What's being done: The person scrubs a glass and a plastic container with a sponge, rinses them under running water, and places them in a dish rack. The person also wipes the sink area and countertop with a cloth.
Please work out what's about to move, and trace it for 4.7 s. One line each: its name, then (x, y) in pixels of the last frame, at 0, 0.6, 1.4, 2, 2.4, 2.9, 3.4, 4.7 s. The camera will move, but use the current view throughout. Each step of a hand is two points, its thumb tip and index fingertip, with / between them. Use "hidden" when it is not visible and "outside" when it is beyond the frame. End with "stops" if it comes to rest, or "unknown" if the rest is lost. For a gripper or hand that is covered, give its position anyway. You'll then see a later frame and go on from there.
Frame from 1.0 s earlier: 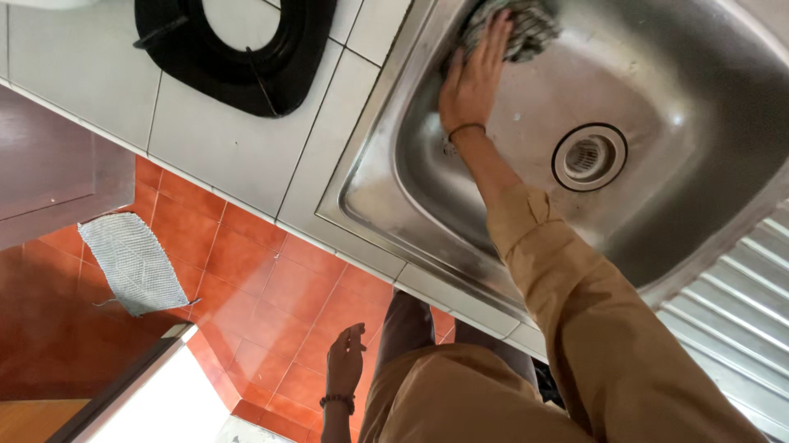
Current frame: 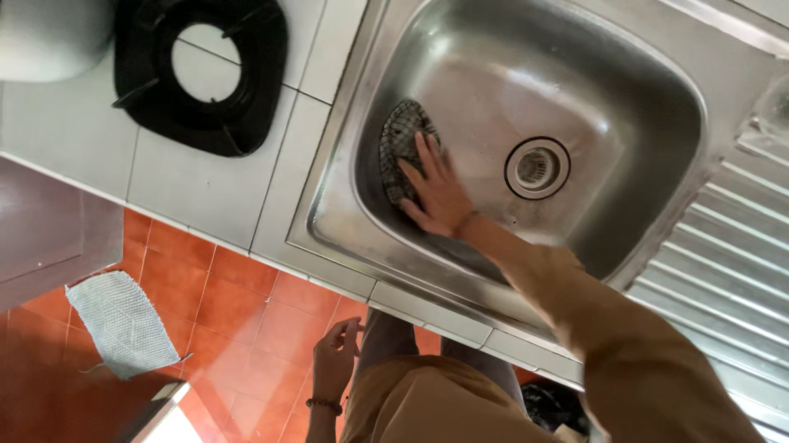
dark checkered cloth: (404, 145) (502, 62) (537, 226) (401, 157) (442, 44) (571, 124) (555, 208) (658, 215)
left hand: (354, 325)/(358, 321) (344, 318)/(350, 320) (350, 289)/(361, 277) (343, 274)/(355, 264) (339, 267)/(352, 260) (345, 267)/(357, 264) (380, 266)/(393, 260) (368, 269)/(379, 264)
right hand: (409, 199)/(408, 162) (485, 93)/(508, 61) (501, 244)/(524, 242) (384, 162)/(394, 161) (437, 29)/(424, 29) (587, 123)/(584, 100) (575, 187)/(570, 189) (775, 150)/(725, 192)

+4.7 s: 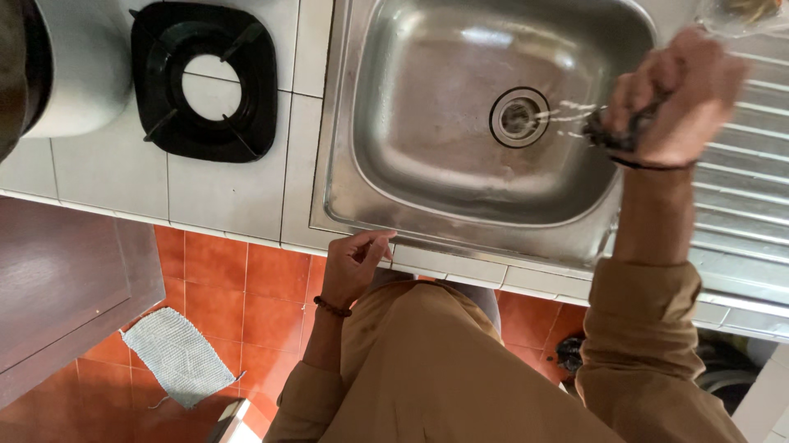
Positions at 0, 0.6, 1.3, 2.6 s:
dark checkered cloth: (620, 123) (501, 111) (514, 196) (760, 276)
left hand: (384, 238)/(393, 234) (376, 241)/(385, 235) (373, 234)/(385, 231) (579, 276)/(581, 268)
right hand: (701, 39)/(671, 87) (494, 120)/(508, 83) (522, 211)/(491, 204) (739, 288)/(765, 264)

